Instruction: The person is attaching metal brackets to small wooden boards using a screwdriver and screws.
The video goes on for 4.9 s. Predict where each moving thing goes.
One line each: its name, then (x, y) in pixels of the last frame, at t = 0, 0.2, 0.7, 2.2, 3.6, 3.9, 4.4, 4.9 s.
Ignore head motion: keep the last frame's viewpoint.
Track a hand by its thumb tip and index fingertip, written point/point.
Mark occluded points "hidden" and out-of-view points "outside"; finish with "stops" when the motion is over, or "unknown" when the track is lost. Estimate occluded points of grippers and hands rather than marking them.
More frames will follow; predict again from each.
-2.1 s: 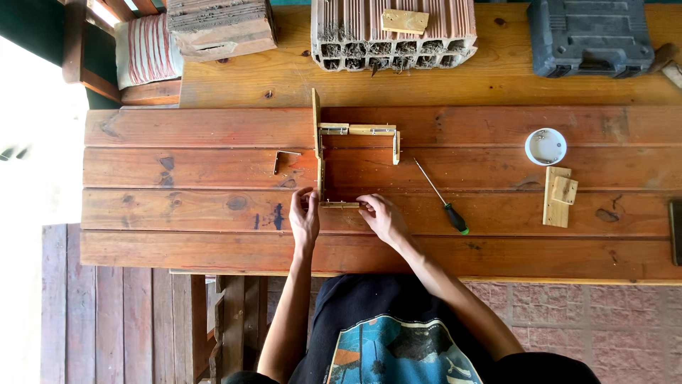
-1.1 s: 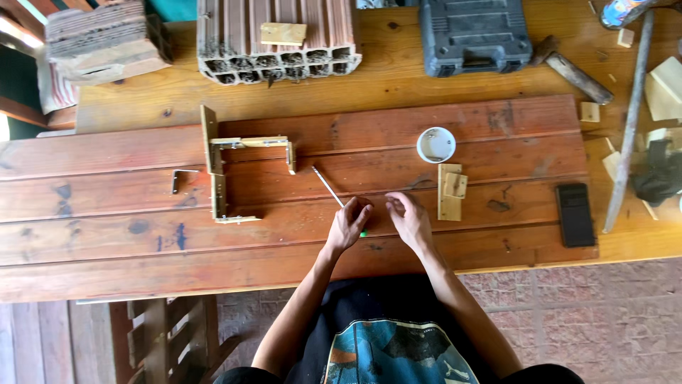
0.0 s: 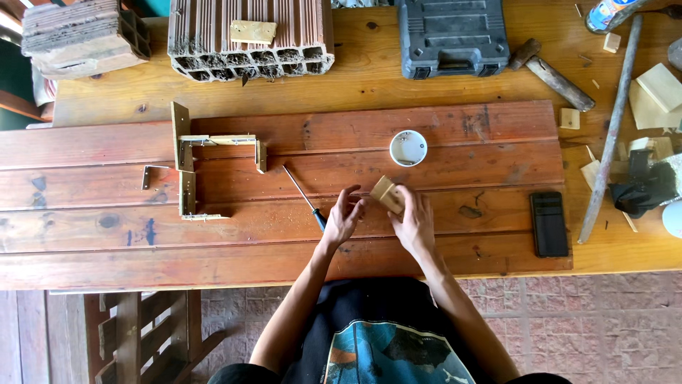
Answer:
long wooden board with holes: (388, 195) (361, 206) (337, 201) (323, 217) stops
small square wooden board: (392, 198) (364, 209) (333, 232) (384, 211) stops
left hand: (365, 201)/(361, 188) (349, 202)/(352, 192) (310, 204)/(313, 197) (309, 231)/(301, 221) (302, 231)/(295, 205) stops
right hand: (390, 214)/(396, 186) (365, 223)/(361, 199) (335, 248)/(331, 222) (334, 229)/(338, 221) (338, 228)/(330, 200) stops

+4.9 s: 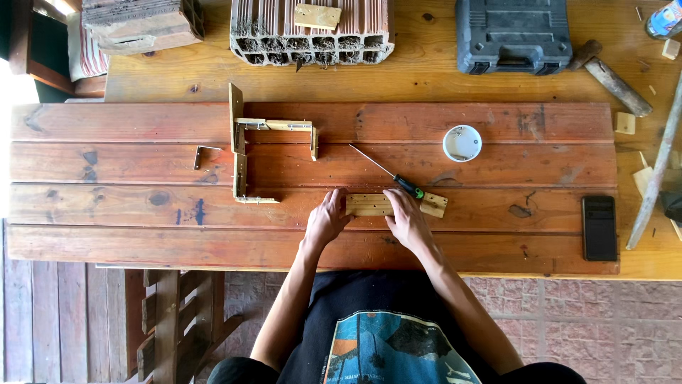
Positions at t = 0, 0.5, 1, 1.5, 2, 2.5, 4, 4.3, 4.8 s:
metal L-shaped bracket: (200, 148) (200, 148) (200, 148) (200, 148) (200, 148) (201, 153) (383, 198) stops
left hand: (348, 220)/(345, 194) (342, 215)/(339, 192) (353, 220)/(351, 193) (353, 210)/(348, 189) (215, 174)/(214, 170) (191, 172)/(191, 171) (365, 203)/(366, 195) stops
right hand: (388, 218)/(384, 190) (388, 220)/(388, 188) (386, 219)/(385, 189) (372, 215)/(374, 191) (261, 174)/(257, 164) (219, 163)/(226, 157) (391, 202)/(390, 194) stops

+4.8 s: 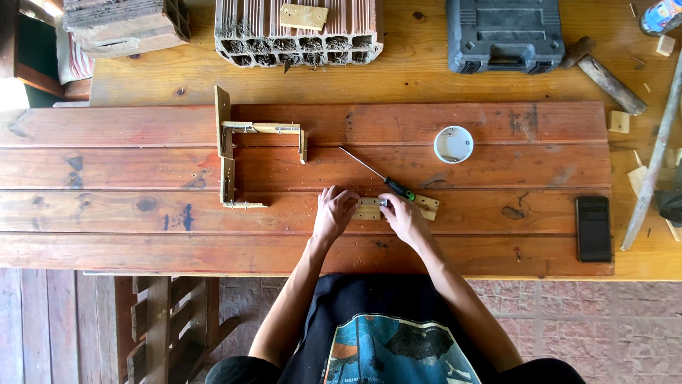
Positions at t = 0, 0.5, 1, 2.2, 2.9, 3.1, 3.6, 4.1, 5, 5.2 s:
screwdriver with black and green handle: (385, 179) (385, 179) (385, 179) (385, 179) (385, 179) (385, 179) (385, 179) (385, 179) (405, 172) (399, 188)
left hand: (358, 206)/(358, 197) (359, 205)/(358, 197) (359, 206)/(357, 197) (409, 156)/(413, 152) (405, 160)/(406, 151) (401, 175)/(400, 165) (371, 191)/(367, 186) (359, 202)/(359, 199) stops
right hand: (383, 207)/(382, 198) (384, 206)/(382, 195) (386, 208)/(384, 193) (446, 144)/(445, 135) (422, 156)/(425, 155) (403, 167)/(405, 168) (382, 181)/(383, 181) (403, 185)/(406, 184) (414, 175)/(413, 165) (410, 187)/(406, 180)

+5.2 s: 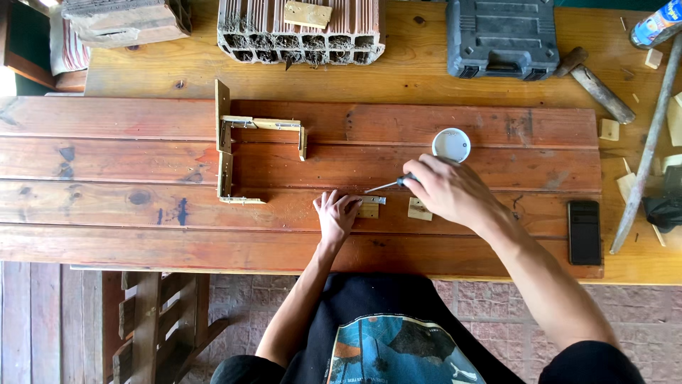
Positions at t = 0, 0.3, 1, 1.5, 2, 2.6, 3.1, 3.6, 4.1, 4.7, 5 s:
long wooden board with holes: (362, 210) (362, 210) (362, 210) (362, 210) (362, 210) (362, 210) (361, 210) (361, 212) (359, 200) stops
screwdriver with black and green handle: (401, 181) (393, 187) (386, 188) (374, 198) (365, 195) hidden hidden hidden hidden hidden hidden
left hand: (360, 203)/(357, 200) (360, 204)/(357, 200) (361, 203)/(358, 199) (360, 203)/(358, 199) (360, 203)/(357, 198) (360, 203)/(359, 199) (361, 219)/(356, 193) (361, 222)/(355, 200) (361, 210)/(357, 185) (365, 207)/(353, 190) (365, 208)/(353, 191)
right hand: (411, 181)/(407, 174) (404, 189)/(401, 181) (397, 189)/(394, 182) (396, 195)/(382, 193) (372, 191)/(367, 188) (365, 188)/(366, 178) (366, 191)/(368, 178) (351, 195)/(350, 187) (381, 183)/(361, 184) (370, 185)/(350, 177) (347, 182)/(353, 179)

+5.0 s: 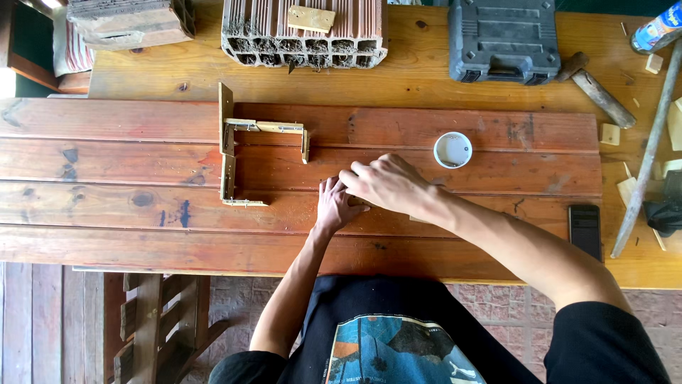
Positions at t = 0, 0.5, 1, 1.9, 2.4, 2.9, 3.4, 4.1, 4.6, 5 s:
left hand: (367, 210)/(354, 194) (367, 209)/(360, 183) (368, 210)/(365, 186) stops
right hand: (349, 186)/(355, 183) (383, 189)/(368, 186) (376, 183)/(360, 167) (375, 187)/(368, 165) (394, 187)/(375, 179) (388, 185)/(379, 176) (381, 183)/(383, 174) (387, 186)/(377, 177) (388, 182)/(377, 172) (389, 178)/(379, 158)

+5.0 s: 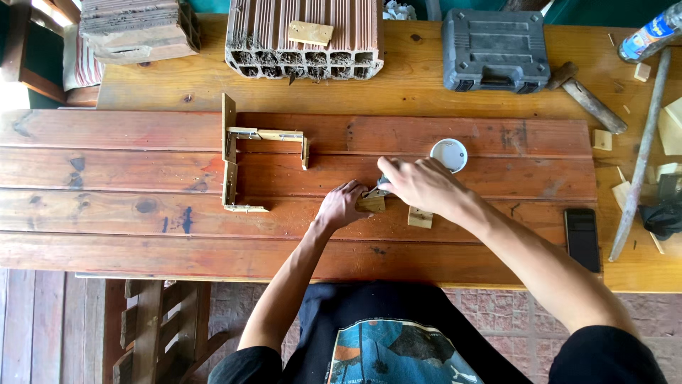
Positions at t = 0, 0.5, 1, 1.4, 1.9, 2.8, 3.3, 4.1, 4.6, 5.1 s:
screwdriver with black and green handle: (382, 182) (378, 190) (381, 186) (381, 185) (381, 184) (382, 184) (379, 181) (393, 186) (435, 164) (416, 186)
right hand: (388, 181)/(377, 162) (377, 182)/(392, 168) (392, 185)/(375, 164) (391, 193)/(370, 177) (404, 181)/(379, 171) (394, 182)/(383, 176) (399, 178)/(379, 169) (392, 175)/(416, 180) (452, 166)/(451, 168) (425, 196)/(429, 186)

